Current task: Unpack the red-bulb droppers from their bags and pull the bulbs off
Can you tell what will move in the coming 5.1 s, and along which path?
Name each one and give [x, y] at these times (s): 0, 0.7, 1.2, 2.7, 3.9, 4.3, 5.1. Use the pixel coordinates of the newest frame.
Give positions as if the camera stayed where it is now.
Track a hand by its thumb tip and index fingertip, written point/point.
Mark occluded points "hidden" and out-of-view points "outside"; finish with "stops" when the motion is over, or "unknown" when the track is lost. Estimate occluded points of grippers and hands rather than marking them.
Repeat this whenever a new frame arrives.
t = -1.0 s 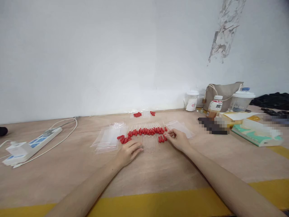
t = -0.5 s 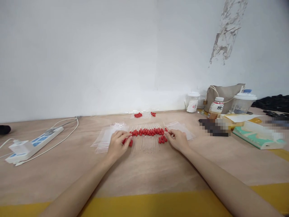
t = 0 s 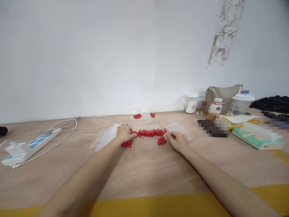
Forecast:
red rubber dropper bulb: [134, 133] [148, 145] [151, 147] [154, 152] [167, 136] [166, 137] hidden
clear glass dropper tube: [136, 128] [157, 136] [149, 136] [147, 152] [137, 137] [140, 146] hidden
left hand: [136, 134]/[133, 133] [147, 147]/[146, 147] [150, 149]/[150, 146] [145, 151]/[147, 153] [133, 141]/[138, 137] [139, 146]/[141, 148] [137, 137]/[137, 137]
right hand: [167, 133]/[167, 138] [155, 141]/[156, 149] unknown

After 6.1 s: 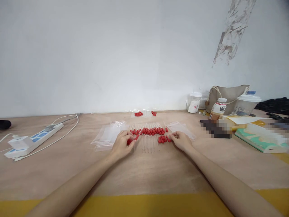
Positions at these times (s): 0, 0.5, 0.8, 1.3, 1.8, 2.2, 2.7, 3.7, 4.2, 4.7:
red rubber dropper bulb: [136, 137] [146, 143] [150, 149] [154, 149] [160, 147] [168, 132] [168, 137] hidden hidden hidden
clear glass dropper tube: [141, 130] [150, 133] [145, 144] [145, 149] [139, 147] [134, 136] [138, 144] hidden hidden hidden
red rubber dropper bulb: hidden hidden hidden hidden hidden hidden hidden hidden [142, 129] [146, 138]
clear glass dropper tube: hidden hidden hidden hidden hidden hidden hidden hidden [144, 124] [151, 127]
left hand: [135, 140]/[135, 141] [143, 147]/[143, 147] [150, 152]/[150, 152] [143, 147]/[145, 146] [135, 149]/[138, 150] [131, 142]/[136, 137] [140, 145]/[140, 147] [134, 137]/[135, 137] [145, 130]/[142, 131] [144, 143]/[144, 143]
right hand: [170, 134]/[171, 137] [154, 142]/[154, 147] [149, 145]/[150, 149] [151, 151]/[152, 147] [159, 149]/[159, 152] [168, 135]/[164, 132] [168, 134]/[169, 136] [169, 134]/[169, 133] [171, 132]/[171, 130] [158, 138]/[158, 146]

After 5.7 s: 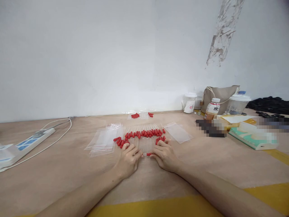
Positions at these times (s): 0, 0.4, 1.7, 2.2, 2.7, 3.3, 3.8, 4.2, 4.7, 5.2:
red rubber dropper bulb: [149, 154] [153, 150] [161, 138] hidden hidden hidden hidden hidden hidden hidden
red rubber dropper bulb: hidden hidden hidden [134, 135] [148, 148] [152, 149] [149, 153] [161, 144] [167, 134] [164, 137]
clear glass dropper tube: hidden hidden hidden [136, 129] [147, 138] [144, 149] [143, 153] [135, 147] [131, 139] [135, 146]
left hand: [141, 154]/[142, 155] [136, 153]/[138, 154] [139, 136]/[136, 137] [137, 136]/[135, 139] [149, 154]/[147, 156] [142, 149]/[144, 148] [141, 152]/[141, 153] [134, 149]/[135, 150] [128, 142]/[132, 141] [136, 147]/[136, 148]
right hand: [151, 154]/[153, 156] [157, 150]/[155, 151] [162, 137]/[163, 139] [166, 132]/[165, 135] [147, 150]/[147, 154] [153, 149]/[152, 148] [155, 151]/[153, 153] [161, 146]/[158, 148] [166, 137]/[164, 131] [164, 136]/[164, 137]

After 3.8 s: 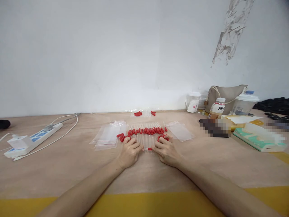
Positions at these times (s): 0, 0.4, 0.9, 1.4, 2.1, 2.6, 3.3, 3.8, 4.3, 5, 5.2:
red rubber dropper bulb: [150, 149] [162, 141] [169, 132] [166, 135] hidden hidden hidden hidden hidden hidden hidden
clear glass dropper tube: [144, 149] [137, 143] [133, 136] [137, 142] hidden hidden hidden hidden hidden hidden hidden
red rubber dropper bulb: hidden hidden hidden hidden hidden [128, 131] [148, 145] [156, 144] [153, 151] [171, 129] [168, 129]
clear glass dropper tube: hidden hidden hidden hidden hidden [131, 126] [147, 135] [146, 141] [145, 151] [136, 133] [137, 135]
left hand: [143, 147]/[143, 149] [136, 144]/[137, 145] [130, 138]/[135, 137] [138, 143]/[138, 144] [125, 133]/[125, 130] [130, 129]/[127, 132] [148, 149]/[148, 150] [141, 146]/[145, 142] [143, 151]/[144, 152] [130, 141]/[136, 133] [131, 139]/[136, 135]
right hand: [156, 148]/[154, 149] [162, 143]/[160, 145] [168, 134]/[166, 129] [166, 134]/[166, 134] [158, 139]/[160, 134] [163, 136]/[163, 139] [149, 145]/[149, 147] [155, 145]/[155, 145] [153, 151]/[156, 151] [172, 131]/[168, 128] [171, 132]/[169, 129]

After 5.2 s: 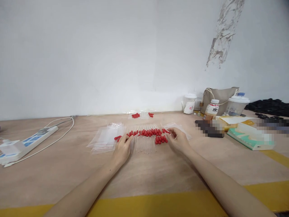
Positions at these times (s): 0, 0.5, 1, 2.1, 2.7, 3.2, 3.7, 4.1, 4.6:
red rubber dropper bulb: [166, 131] [160, 136] hidden hidden hidden hidden hidden hidden hidden
clear glass dropper tube: [135, 137] [136, 145] hidden hidden hidden hidden hidden hidden hidden
red rubber dropper bulb: hidden hidden hidden hidden hidden [126, 134] [128, 130] [138, 147] [148, 148]
clear glass dropper tube: hidden hidden hidden hidden hidden [129, 129] [134, 124] [147, 146] [148, 137]
left hand: [130, 141]/[135, 137] [134, 146]/[137, 148] [137, 156]/[138, 147] [127, 136]/[127, 135] [128, 134]/[124, 136] [128, 135]/[124, 137] [127, 129]/[126, 131] [136, 148]/[137, 148] [147, 154]/[146, 151]
right hand: [168, 134]/[166, 131] [161, 135]/[160, 136] [154, 140]/[155, 140] [160, 135]/[160, 135] [176, 136]/[174, 136] [168, 133]/[168, 136] [169, 130]/[169, 133] [150, 147]/[150, 144] [147, 146]/[148, 151]

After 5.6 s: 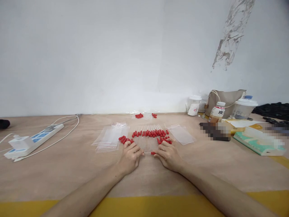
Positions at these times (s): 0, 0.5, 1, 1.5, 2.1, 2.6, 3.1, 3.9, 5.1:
red rubber dropper bulb: [154, 153] [174, 130] [169, 137] [167, 139] hidden hidden hidden hidden hidden
clear glass dropper tube: [146, 153] [135, 138] [138, 144] hidden hidden hidden hidden hidden hidden
red rubber dropper bulb: hidden hidden hidden hidden hidden [132, 133] [147, 146] [153, 152] [177, 129]
clear glass dropper tube: hidden hidden hidden hidden hidden [134, 128] [154, 137] [146, 152] [135, 136]
left hand: [141, 152]/[144, 154] [128, 141]/[133, 141] [136, 144]/[139, 145] [145, 152]/[143, 144] [129, 136]/[128, 138] [133, 133]/[129, 134] [145, 149]/[144, 150] [144, 152]/[145, 153] [131, 141]/[136, 138]
right hand: [155, 153]/[154, 153] [175, 133]/[171, 130] [169, 137]/[169, 137] [167, 136]/[168, 137] [172, 133]/[171, 137] [172, 133]/[172, 137] [153, 148]/[153, 153] [152, 153]/[151, 151] [177, 130]/[175, 127]

